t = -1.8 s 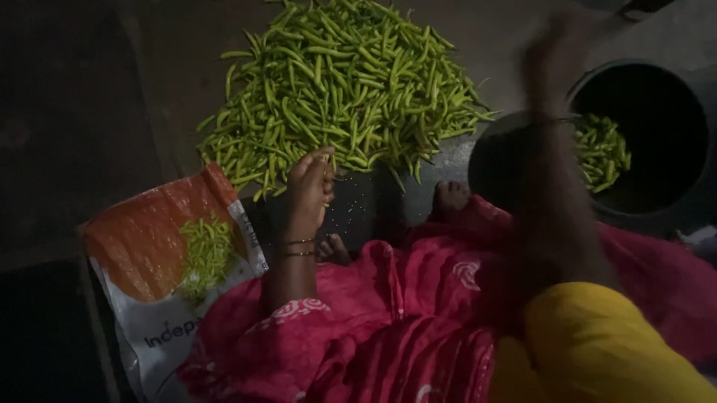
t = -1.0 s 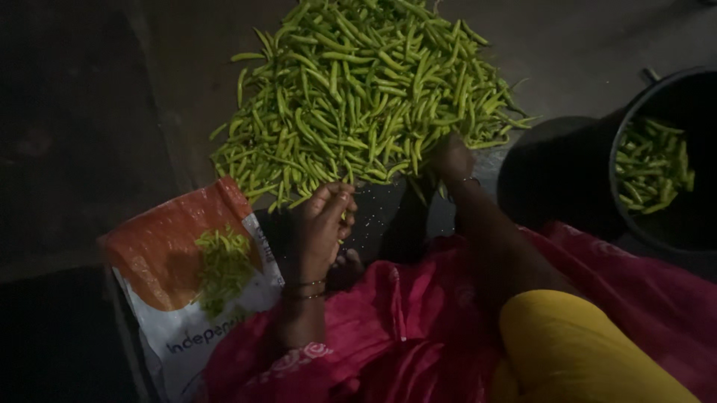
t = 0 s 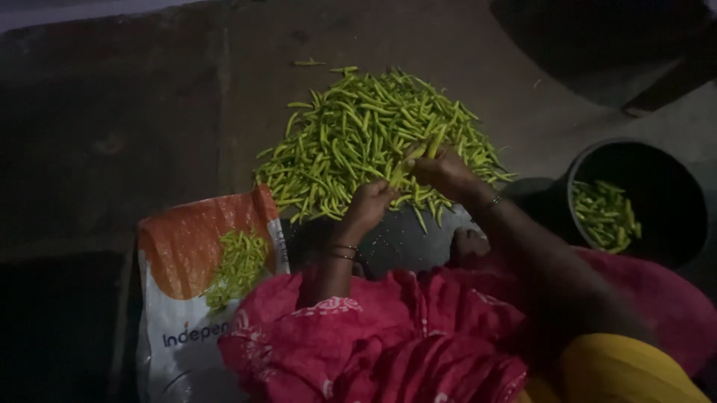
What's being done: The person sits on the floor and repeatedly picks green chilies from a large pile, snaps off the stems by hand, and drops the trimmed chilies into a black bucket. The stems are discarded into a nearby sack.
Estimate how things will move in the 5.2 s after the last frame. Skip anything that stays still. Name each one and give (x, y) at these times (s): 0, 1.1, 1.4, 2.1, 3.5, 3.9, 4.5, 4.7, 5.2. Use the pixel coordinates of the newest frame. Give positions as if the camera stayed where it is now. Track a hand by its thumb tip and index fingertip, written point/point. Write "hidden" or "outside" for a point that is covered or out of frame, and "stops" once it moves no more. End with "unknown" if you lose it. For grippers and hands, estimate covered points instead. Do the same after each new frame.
small bunch of green chilies: (423, 150) (523, 141) (582, 147) hidden hidden hidden hidden hidden hidden
small bunch of green chilies: hidden hidden hidden hidden hidden hidden (407, 197) (402, 186) (390, 161)
left hand: (396, 188)/(396, 196) (414, 197)/(414, 193) (405, 190)/(409, 190) (407, 183)/(408, 189) (372, 179)/(377, 174) (371, 199)/(377, 200) (367, 196)/(371, 195) (370, 184)/(373, 184) (374, 179)/(379, 181)
right hand: (411, 163)/(410, 164) (506, 152)/(515, 155) (540, 162)/(561, 161) (417, 207)/(417, 214) (487, 170)/(492, 171) (418, 214)/(410, 198) (403, 189)/(403, 184) (400, 173)/(401, 170) (391, 166)/(386, 167)

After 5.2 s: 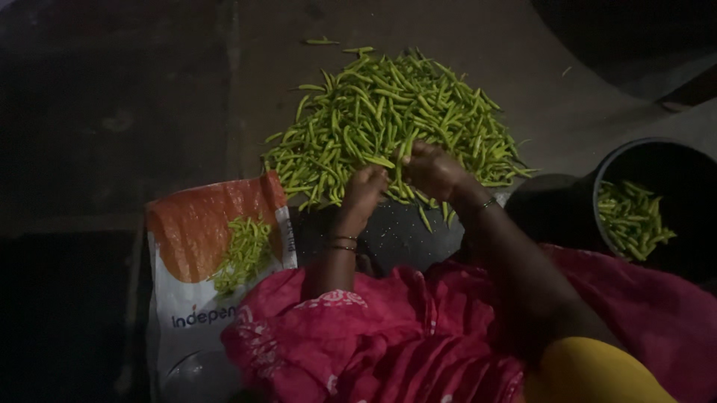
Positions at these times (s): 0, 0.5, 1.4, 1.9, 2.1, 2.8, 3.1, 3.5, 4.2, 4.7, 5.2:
small bunch of green chilies: (403, 153) (405, 153) (461, 166) (430, 175) (420, 179) hidden hidden hidden hidden hidden hidden
left hand: (385, 171)/(390, 174) (393, 176)/(395, 183) (406, 169)/(408, 162) (411, 186)/(411, 187) (405, 187)/(405, 193) (376, 184)/(380, 189) (381, 202)/(384, 199) (373, 186)/(377, 196) (376, 201)/(374, 198) (348, 184)/(354, 185) (368, 189)/(371, 192)
right hand: (403, 159)/(398, 160) (401, 157)/(395, 155) (476, 176)/(470, 161) (439, 177)/(429, 174) (422, 178)/(420, 177) (427, 203)/(432, 192) (416, 203)/(423, 191) (394, 184)/(395, 183) (383, 192)/(387, 194) (424, 176)/(424, 181) (443, 229)/(446, 223)

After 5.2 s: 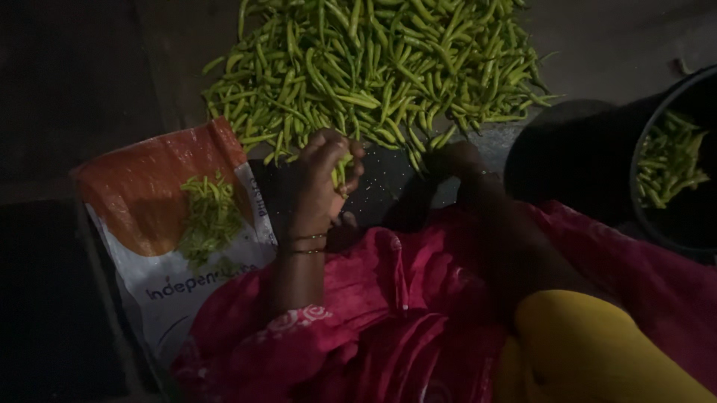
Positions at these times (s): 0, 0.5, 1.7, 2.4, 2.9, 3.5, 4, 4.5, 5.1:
bunch of chili stems: (341, 171) (360, 169) (357, 168) (349, 165) (342, 163) (361, 169) (360, 165) (346, 164) (359, 179)
small bunch of green chilies: hidden (371, 123) (412, 112) (370, 114) (387, 118) (406, 123) (377, 110) (408, 81) (399, 117)
left hand: (342, 141)/(346, 144) (364, 147)/(373, 154) (362, 141)/(365, 136) (354, 140)/(355, 143) (337, 135)/(351, 148) (365, 146)/(369, 139) (357, 144)/(363, 153) (343, 142)/(350, 145) (368, 156)/(369, 156)
right hand: (435, 161)/(438, 154) (369, 114)/(364, 111) (400, 111)/(402, 108) (356, 114)/(365, 112) (436, 103)/(439, 98) (396, 110)/(397, 112) (365, 126)/(371, 121) (395, 98)/(398, 93) (431, 153)/(435, 155)

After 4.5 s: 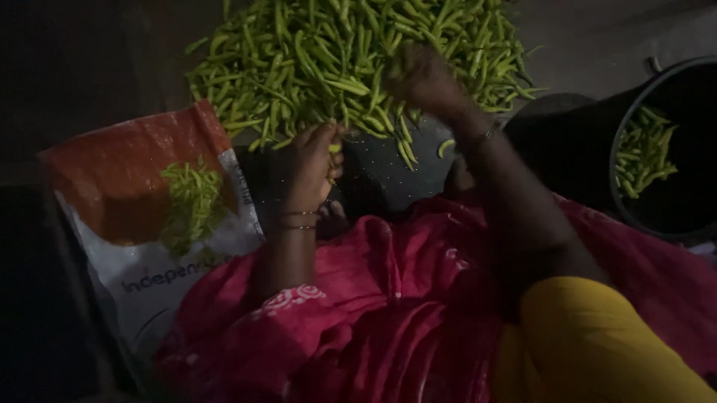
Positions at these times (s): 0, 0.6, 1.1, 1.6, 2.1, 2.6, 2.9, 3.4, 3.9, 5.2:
bunch of chili stems: (334, 152) (348, 167) (345, 158) (342, 149) (339, 140) (335, 169) (337, 170) hidden hidden (372, 144)
small bunch of green chilies: (398, 69) (388, 106) (381, 133) hidden hidden hidden hidden hidden hidden hidden
green chili: hidden hidden hidden hidden hidden hidden hidden (359, 108) (393, 96) hidden
left hand: (331, 130)/(338, 133) (357, 144)/(358, 144) (355, 133)/(355, 132) (334, 116)/(340, 126) (337, 106)/(342, 117) (336, 142)/(345, 145) (339, 136)/(345, 142) (354, 110)/(357, 111) (378, 114)/(382, 117) (380, 113)/(386, 113)
right hand: (385, 86)/(388, 81) (418, 145)/(422, 147) (363, 120)/(365, 126) (397, 61)/(412, 39) (587, 58)/(595, 61) (389, 134)/(397, 123) (387, 123)/(393, 121) (368, 108)/(360, 97) (424, 96)/(422, 61) (580, 72)/(567, 35)

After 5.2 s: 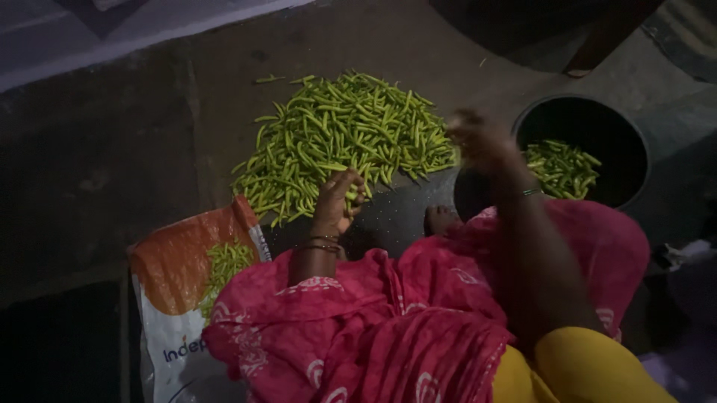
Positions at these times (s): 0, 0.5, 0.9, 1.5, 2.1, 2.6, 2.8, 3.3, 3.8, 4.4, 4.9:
bunch of chili stems: (353, 197) (376, 211) (370, 205) (362, 196) (379, 209) (355, 201) (308, 190) hidden hidden hidden hidden
left hand: (353, 174)/(359, 175) (381, 190)/(388, 196) (365, 183)/(371, 189) (363, 183)/(371, 178) (384, 191)/(388, 195) (357, 181)/(357, 186) (307, 168)/(309, 170) (168, 236)/(168, 237) (166, 265)/(165, 262) (197, 248)/(202, 255) (226, 226)/(227, 237)
right hand: (469, 122)/(457, 108) (385, 165)/(393, 173) (376, 187)/(371, 178) (456, 143)/(437, 127) (393, 170)/(388, 151) (433, 139)/(426, 131) (537, 94)/(539, 85) (432, 122)/(434, 119) (377, 187)/(383, 189) (357, 215)/(355, 204) (339, 225)/(345, 214)

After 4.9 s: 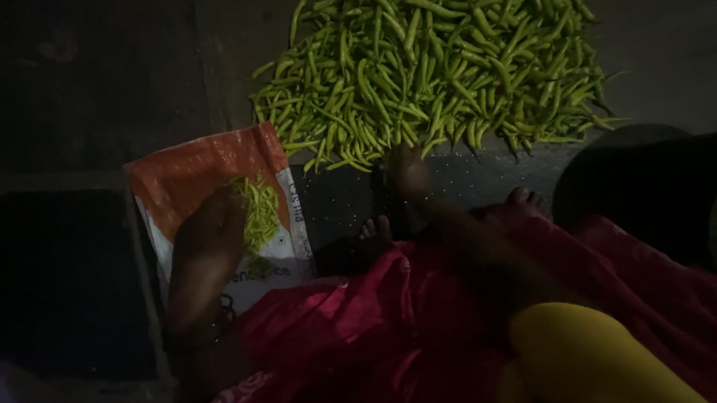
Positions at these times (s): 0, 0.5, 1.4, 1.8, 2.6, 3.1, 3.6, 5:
curved light green chili: hidden hidden (448, 136) (464, 121) (454, 135) (448, 144) (477, 139) hidden
small bunch of green chilies: hidden (422, 145) (518, 149) (491, 154) hidden hidden hidden hidden
left hand: (241, 198)/(243, 200) (274, 187)/(265, 180) (442, 131)/(458, 122) (458, 129)/(454, 118) (456, 132)/(454, 128) (455, 130)/(472, 113) (449, 130)/(454, 107) (353, 133)/(368, 142)
right hand: (386, 163)/(395, 148) (407, 144)/(422, 141) (512, 139)/(508, 128) (502, 133)/(511, 85) (484, 157)/(492, 151) (461, 175)/(467, 152) (499, 154)/(491, 144) (398, 183)/(389, 159)

